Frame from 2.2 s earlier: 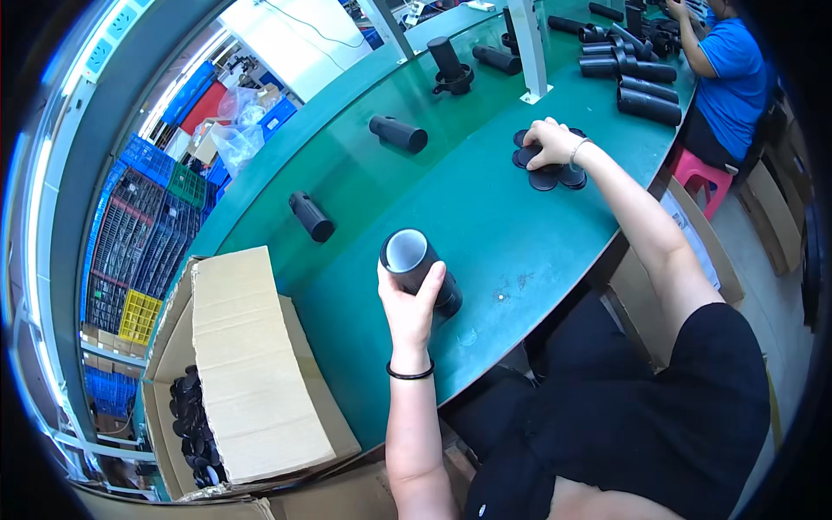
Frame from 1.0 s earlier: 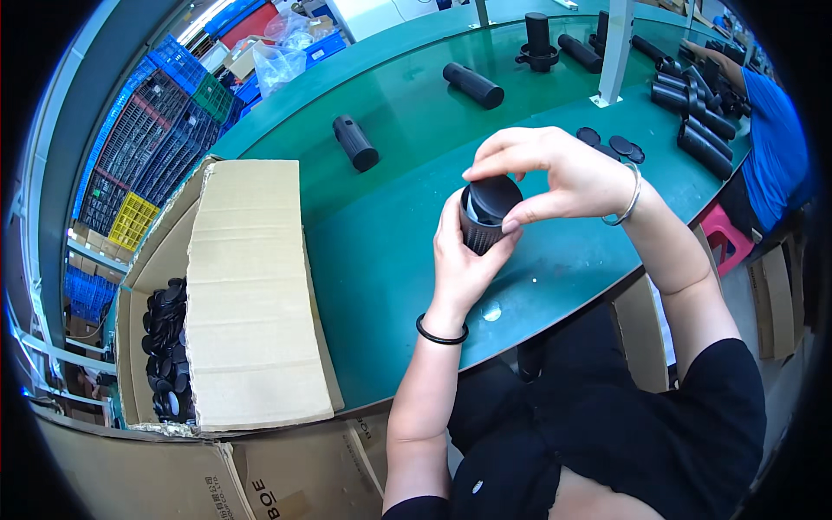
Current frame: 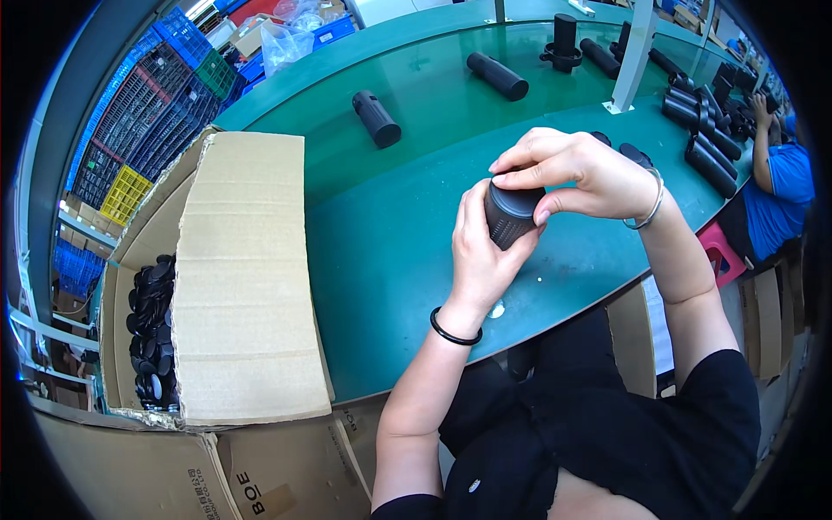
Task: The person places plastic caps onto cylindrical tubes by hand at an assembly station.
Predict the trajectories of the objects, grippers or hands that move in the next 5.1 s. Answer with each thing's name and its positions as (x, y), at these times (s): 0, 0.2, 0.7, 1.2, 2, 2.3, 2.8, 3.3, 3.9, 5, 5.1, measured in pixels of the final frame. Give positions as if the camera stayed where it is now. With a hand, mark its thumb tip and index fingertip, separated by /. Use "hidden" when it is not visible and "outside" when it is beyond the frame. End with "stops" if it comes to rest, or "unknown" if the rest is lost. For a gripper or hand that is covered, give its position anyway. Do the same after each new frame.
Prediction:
black plastic tube: (511, 222) (513, 222) (506, 224) (487, 235) (477, 236) (381, 139) (336, 120) hidden hidden (361, 125) (361, 125)
round black cap: (517, 196) (519, 196) (511, 195) (476, 199) (473, 205) (397, 123) hidden hidden hidden hidden hidden
black tube with ring bracket: hidden hidden hidden hidden hidden hidden hidden hidden (581, 491) (687, 392) (676, 353)
left hand: (537, 224)/(496, 180) (539, 224)/(497, 179) (537, 225)/(495, 182) (484, 209)/(485, 185) (487, 238)/(445, 190) (404, 220)/(368, 203) (412, 233)/(412, 227) (491, 293)/(494, 281) (517, 262)/(560, 223) (632, 344)/(644, 290) (664, 364)/(667, 305)
right hand: (543, 233)/(505, 183) (543, 230)/(505, 185) (533, 223)/(499, 193) (498, 224)/(476, 185) (488, 241)/(451, 183) (405, 150)/(377, 111) (333, 162)/(323, 158) (641, 397)/(639, 397) (587, 477)/(588, 478) (684, 428)/(694, 399) (677, 407)/(691, 354)

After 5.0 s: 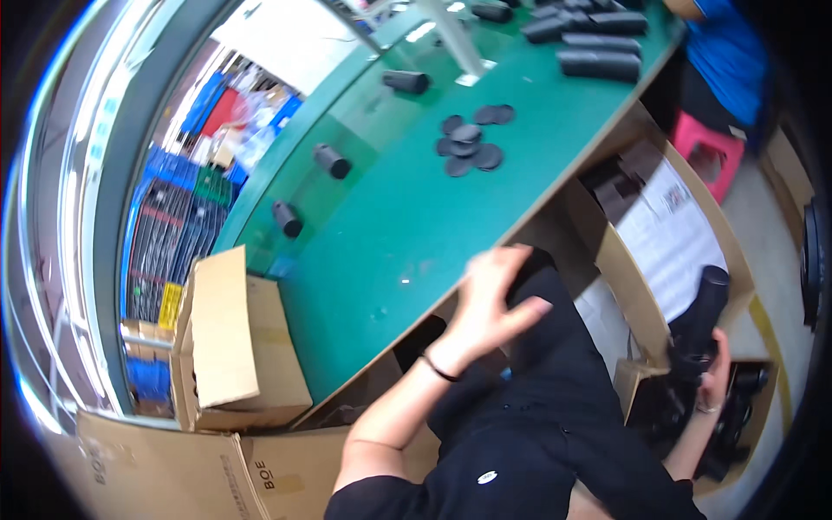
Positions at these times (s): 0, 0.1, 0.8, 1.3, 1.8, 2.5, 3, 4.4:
black tube with ring bracket: (697, 328) (633, 295) (265, 187) (235, 212) (253, 221) stops
handful of black caps: hidden hidden hidden hidden hidden (255, 402) (262, 403) (156, 309)
left hand: (534, 309)/(523, 250) (563, 324)/(549, 256) (327, 279)/(319, 272) (345, 284)/(342, 279) (343, 276)/(340, 274) (353, 265)/(350, 267) (352, 270)/(346, 271) (336, 273)/(336, 269)
right hand: (695, 377)/(705, 334) (641, 364)/(647, 292) (281, 175)/(274, 140) (242, 206)/(236, 182) (212, 231)/(208, 214) (271, 401)/(257, 414) (278, 410)/(267, 415) (170, 272)/(171, 271)

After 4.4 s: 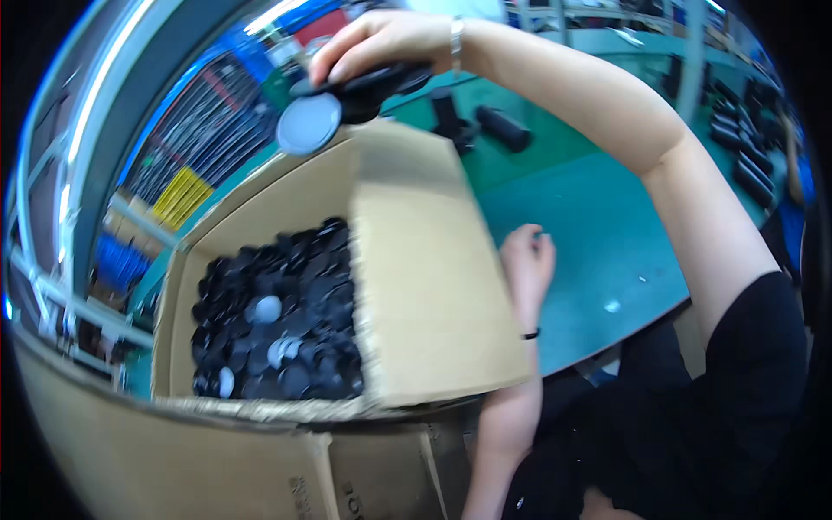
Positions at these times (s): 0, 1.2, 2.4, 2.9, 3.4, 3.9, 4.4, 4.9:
handful of black caps: (348, 101) (683, 181) hidden hidden hidden hidden hidden hidden
handful of black caps: hidden hidden hidden (319, 309) (331, 319) (283, 286) (506, 96) (693, 180)
left hand: (541, 237)/(535, 232) (382, 341)/(324, 323) (403, 330)/(369, 304) (401, 322)/(393, 295) (393, 324)/(382, 299) (408, 328)/(369, 300) (390, 337)/(342, 310) (613, 282)/(606, 246)
right hand: (340, 91)/(328, 97) (572, 225)/(541, 192) (273, 304)/(246, 288) (351, 316)/(303, 310) (361, 313)/(333, 326) (299, 297)/(286, 295) (501, 109)/(480, 101) (694, 185)/(685, 172)

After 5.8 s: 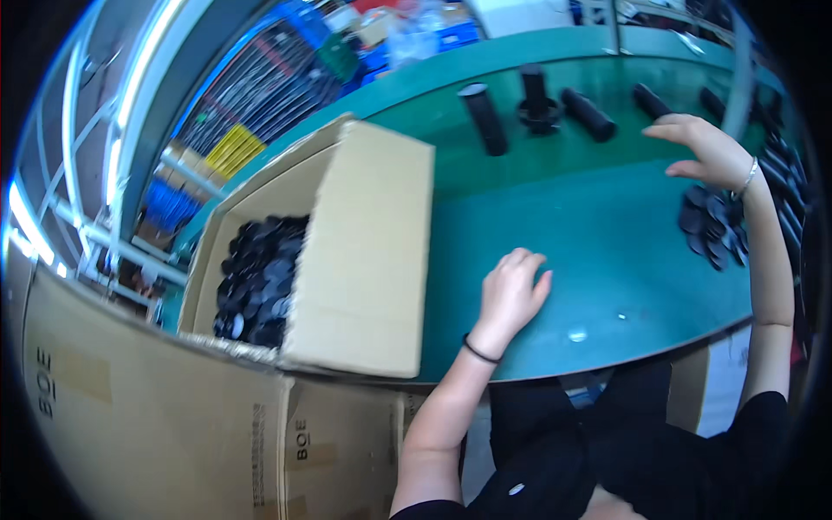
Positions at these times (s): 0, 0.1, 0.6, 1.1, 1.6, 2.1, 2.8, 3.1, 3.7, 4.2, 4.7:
handful of black caps: hidden hidden (325, 340) (303, 324) (353, 117) (677, 220) (689, 230) hidden hidden hidden hidden
black plastic tube: (484, 118) (484, 118) (484, 118) (484, 118) (484, 118) (514, 110) (581, 177) (601, 232) (581, 232) (588, 236) (568, 218)
round black cap: hidden hidden hidden hidden hidden hidden hidden (632, 197) (594, 198) (607, 211) (625, 190)
left hand: (546, 272)/(542, 260) (537, 260)/(533, 251) (516, 244)/(513, 243) (511, 248)/(511, 245) (508, 248)/(507, 246) (521, 116)/(478, 110) (572, 168)/(546, 140) (595, 254)/(586, 201) (588, 253)/(577, 205) (599, 255)/(580, 206) (529, 216)/(529, 177)
right hand: (676, 180)/(657, 139) (545, 171)/(512, 140) (333, 326)/(310, 314) (300, 319)/(285, 307) (376, 148)/(382, 122) (682, 238)/(684, 225) (690, 236)/(695, 226) (649, 221)/(651, 215) (625, 182)/(603, 179) (632, 187)/(594, 182) (648, 171)/(611, 162)

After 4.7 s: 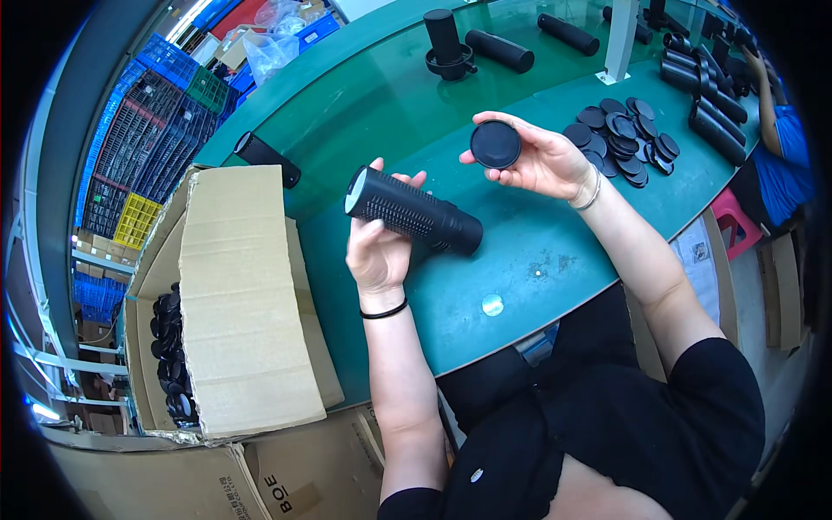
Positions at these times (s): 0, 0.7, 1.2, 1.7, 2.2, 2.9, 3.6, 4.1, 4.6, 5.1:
black plastic tube: (413, 211) (391, 232) (424, 222) (437, 224) (452, 219) (449, 215) (445, 212) (418, 216) (426, 224) (424, 213)
round black cap: (495, 144) (488, 156) (454, 185) (444, 198) (453, 197) (437, 197) (433, 196) (408, 200) (413, 200) (413, 188)
left hand: (385, 214)/(380, 169) (444, 200)/(391, 171) (476, 217)/(437, 174) (494, 211)/(448, 166) (504, 210)/(454, 164) unknown
right hand: (517, 115)/(472, 119) (509, 125)/(469, 135) (485, 195)/(449, 149) (488, 218)/(445, 179) (502, 212)/(457, 188) (490, 211)/(443, 188) (488, 206)/(439, 186) (458, 219)/(417, 190) (421, 162)/(403, 165) (434, 198)/(413, 167)

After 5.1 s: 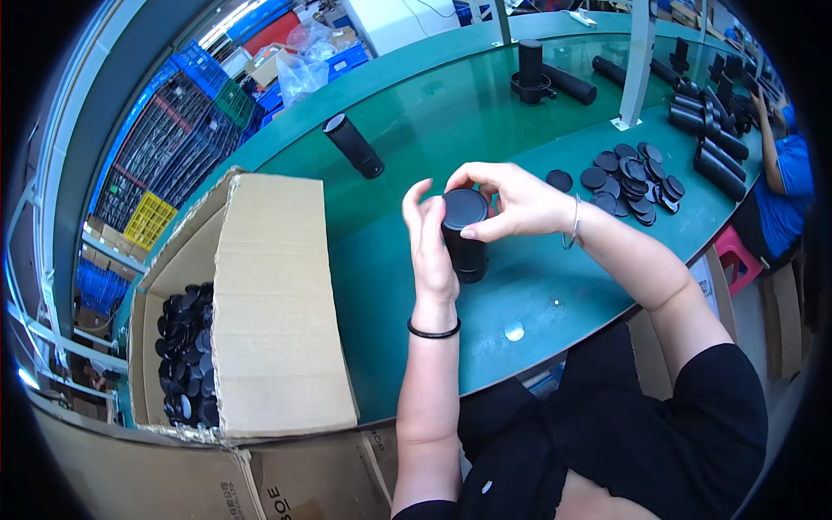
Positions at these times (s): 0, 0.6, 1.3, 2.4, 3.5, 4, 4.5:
black plastic tube: (465, 235) (465, 107) (497, 113) stops
round black cap: (463, 209) (489, 168) (513, 127) stops
black plastic tube: (354, 146) (354, 146) (425, 217) (480, 245) (475, 241) (484, 244) (477, 239)
round black cap: (559, 181) (559, 181) (559, 181) (496, 194) (516, 191) (507, 196) (502, 195)
left hand: (429, 202)/(434, 189) (438, 226)/(428, 220) (453, 218)/(398, 197) (505, 254)/(482, 208) (502, 250)/(473, 202) (508, 256)/(483, 206) (508, 247)/(479, 202)
right hand: (471, 224)/(453, 194) (464, 133)/(446, 119) (440, 222)/(431, 209) (509, 221)/(491, 163) (526, 157)/(492, 176) (534, 192)/(491, 160) (524, 177)/(481, 173)

